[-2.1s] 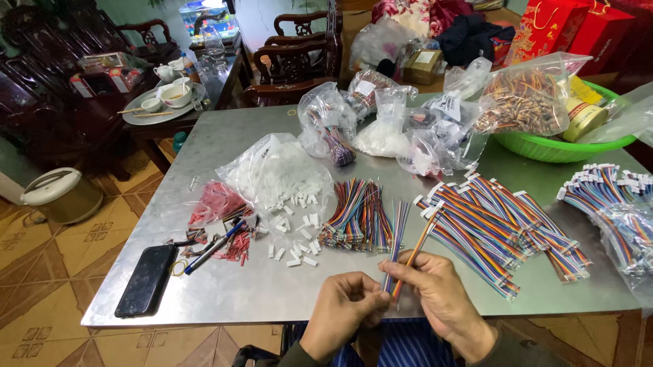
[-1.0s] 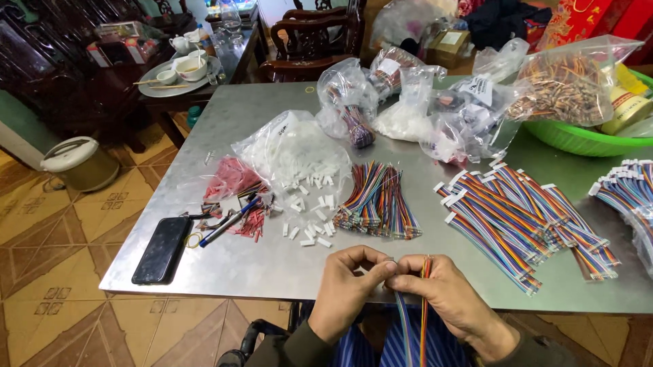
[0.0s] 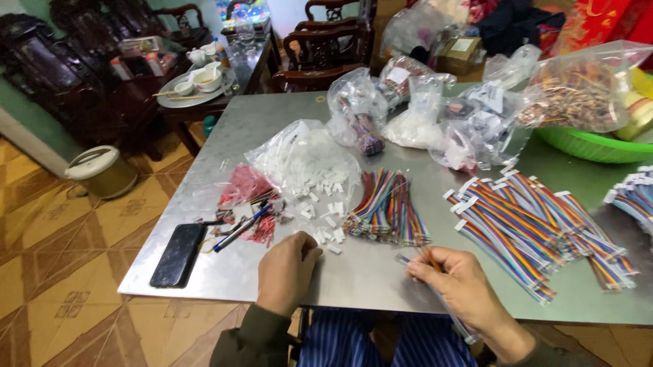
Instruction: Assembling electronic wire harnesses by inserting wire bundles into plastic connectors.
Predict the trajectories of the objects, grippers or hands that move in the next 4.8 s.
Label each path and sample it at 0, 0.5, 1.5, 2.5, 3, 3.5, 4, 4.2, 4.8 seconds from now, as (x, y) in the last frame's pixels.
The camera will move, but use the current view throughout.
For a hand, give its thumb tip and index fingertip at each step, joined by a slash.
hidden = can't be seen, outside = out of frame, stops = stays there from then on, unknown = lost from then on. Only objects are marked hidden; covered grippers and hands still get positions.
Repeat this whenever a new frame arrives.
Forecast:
multicolored wire bundle: (441, 294) (438, 276) (434, 273) (447, 301) (439, 286) (443, 294) (431, 286) (428, 286) (430, 292)
small white plastic connector: (350, 252) (388, 255) (393, 250) (398, 259) (396, 259) (395, 257) (397, 252) stops
left hand: (316, 252)/(311, 253) (394, 258)/(393, 254) (390, 250)/(398, 239) (394, 265)/(402, 251) (392, 264)/(399, 250) (393, 262)/(399, 251) (393, 253)/(394, 266) (394, 255)/(395, 269) (391, 252)/(388, 269)
right hand: (410, 265)/(415, 276) (409, 258)/(411, 269) (406, 260)/(405, 266) (405, 268)/(404, 274) (404, 272)/(405, 277) (403, 268)/(401, 279) (399, 265)/(398, 275) (400, 265)/(397, 272) (396, 267)/(402, 277)

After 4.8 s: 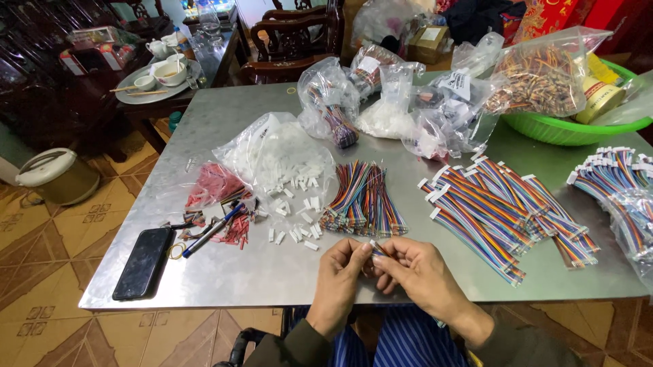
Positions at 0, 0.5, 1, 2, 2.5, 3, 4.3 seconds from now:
multicolored wire bundle: (408, 282) (420, 257) (385, 232) (401, 290) (410, 295) (413, 296) (401, 272)
small white plastic connector: (374, 246) (420, 203) (373, 181) (373, 248) (363, 244) stops
left hand: (368, 245)/(366, 262) (420, 299)/(412, 308) (395, 278)/(387, 284) (370, 244)/(372, 243) (360, 242)/(364, 237) (360, 242)/(364, 237) (369, 249)/(368, 239)
right hand: (373, 259)/(380, 269) (415, 219)/(408, 221) (386, 249)/(389, 248) (378, 253)/(376, 256) (381, 249)/(382, 258) stops

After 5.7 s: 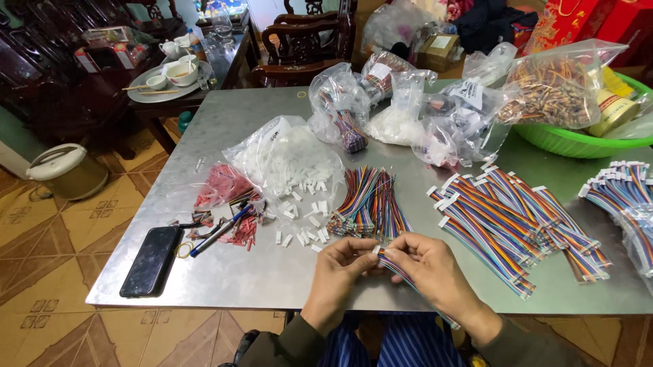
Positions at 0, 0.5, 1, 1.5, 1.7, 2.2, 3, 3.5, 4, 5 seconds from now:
multicolored wire bundle: (408, 277) (403, 276) (399, 273) (465, 223) (485, 245) stops
small white plastic connector: (377, 250) (375, 249) (378, 250) (442, 203) stops
multicolored wire bundle: hidden hidden hidden hidden hidden (334, 146) (388, 232) (392, 233) (404, 235) (418, 260)
left hand: (377, 257)/(376, 246) (375, 255)/(374, 247) (377, 257)/(376, 249) (354, 233)/(351, 217) (347, 214)/(346, 202) (311, 166)/(317, 145) (378, 271)/(360, 244) (378, 270)/(360, 240) (383, 285)/(373, 236) (406, 305)/(408, 273)
right hand: (384, 251)/(382, 261) (381, 257)/(382, 265) (383, 255)/(384, 264) (443, 222)/(448, 207) (413, 256)/(412, 241) (412, 257)/(413, 237) (377, 269)/(378, 277) (375, 269)/(375, 271) (378, 268)/(383, 276) (412, 234)/(416, 240)

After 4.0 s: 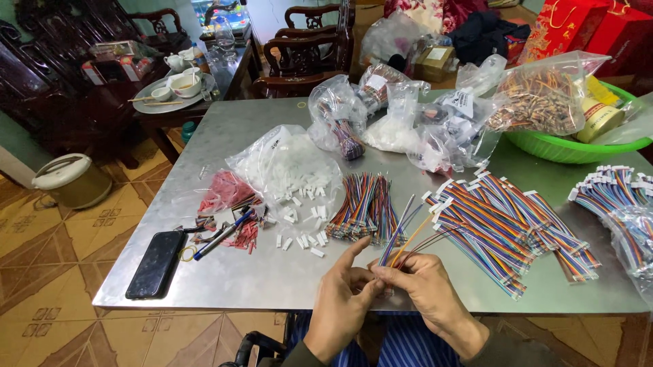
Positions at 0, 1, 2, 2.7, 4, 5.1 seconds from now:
multicolored wire bundle: (400, 236) (413, 260) (394, 307) (402, 286) (418, 272) (410, 270)
small white plastic connector: (287, 244) (287, 244) (287, 244) (287, 244) hidden (370, 246)
left hand: (380, 284)/(370, 238) (402, 304)/(404, 273) (381, 260)/(376, 270) (369, 250)/(365, 254) (302, 236)/(299, 236) (365, 244)/(369, 239)
right hand: (376, 269)/(380, 276) (407, 235)/(411, 241) (375, 279)/(375, 286) (373, 266)/(373, 272) (384, 249)/(387, 262) (382, 255)/(381, 263)

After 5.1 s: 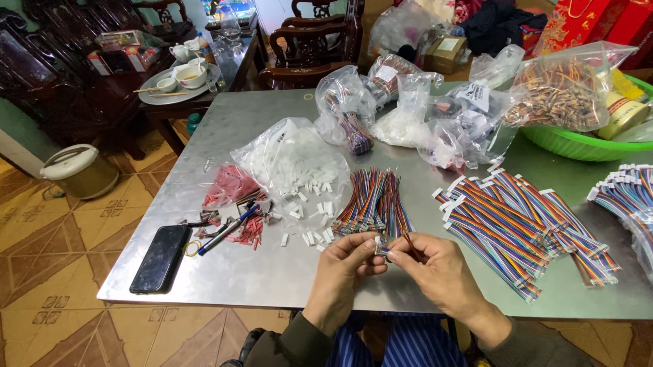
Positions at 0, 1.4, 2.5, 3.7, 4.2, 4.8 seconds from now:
multicolored wire bundle: (420, 270) (424, 271) (423, 263) (408, 250) (431, 265) (404, 314)
small white plastic connector: (379, 244) (384, 247) (366, 249) (366, 249) (366, 249) hidden
left hand: (374, 242)/(377, 236) (383, 252)/(384, 242) (428, 300)/(418, 298) (405, 280)/(400, 293) (422, 302)/(424, 312) (393, 264)/(387, 272)
right hand: (391, 254)/(390, 262) (396, 257)/(399, 267) (418, 230)/(417, 230) (397, 253)/(401, 260) (428, 233)/(429, 233) (384, 280)/(388, 291)

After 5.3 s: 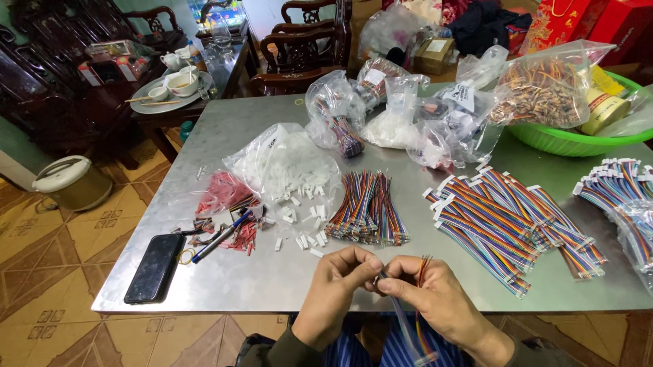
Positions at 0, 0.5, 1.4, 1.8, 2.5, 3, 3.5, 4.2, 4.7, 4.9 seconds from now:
multicolored wire bundle: (410, 314) (410, 286) (424, 266) (427, 266) (416, 264) (417, 263) (415, 265) stops
left hand: (381, 261)/(379, 273) (378, 258)/(376, 269) (361, 255)/(358, 252) (359, 250)/(362, 250) (370, 243)/(373, 235) (376, 247)/(378, 240) stops
right hand: (378, 283)/(388, 295) (382, 273)/(379, 280) (393, 256)/(393, 264) (393, 255)/(395, 262) (387, 254)/(384, 259) (389, 254)/(395, 265) (387, 252)/(386, 250) (386, 253)/(393, 267) (386, 260)/(391, 267) (383, 260)/(385, 265)

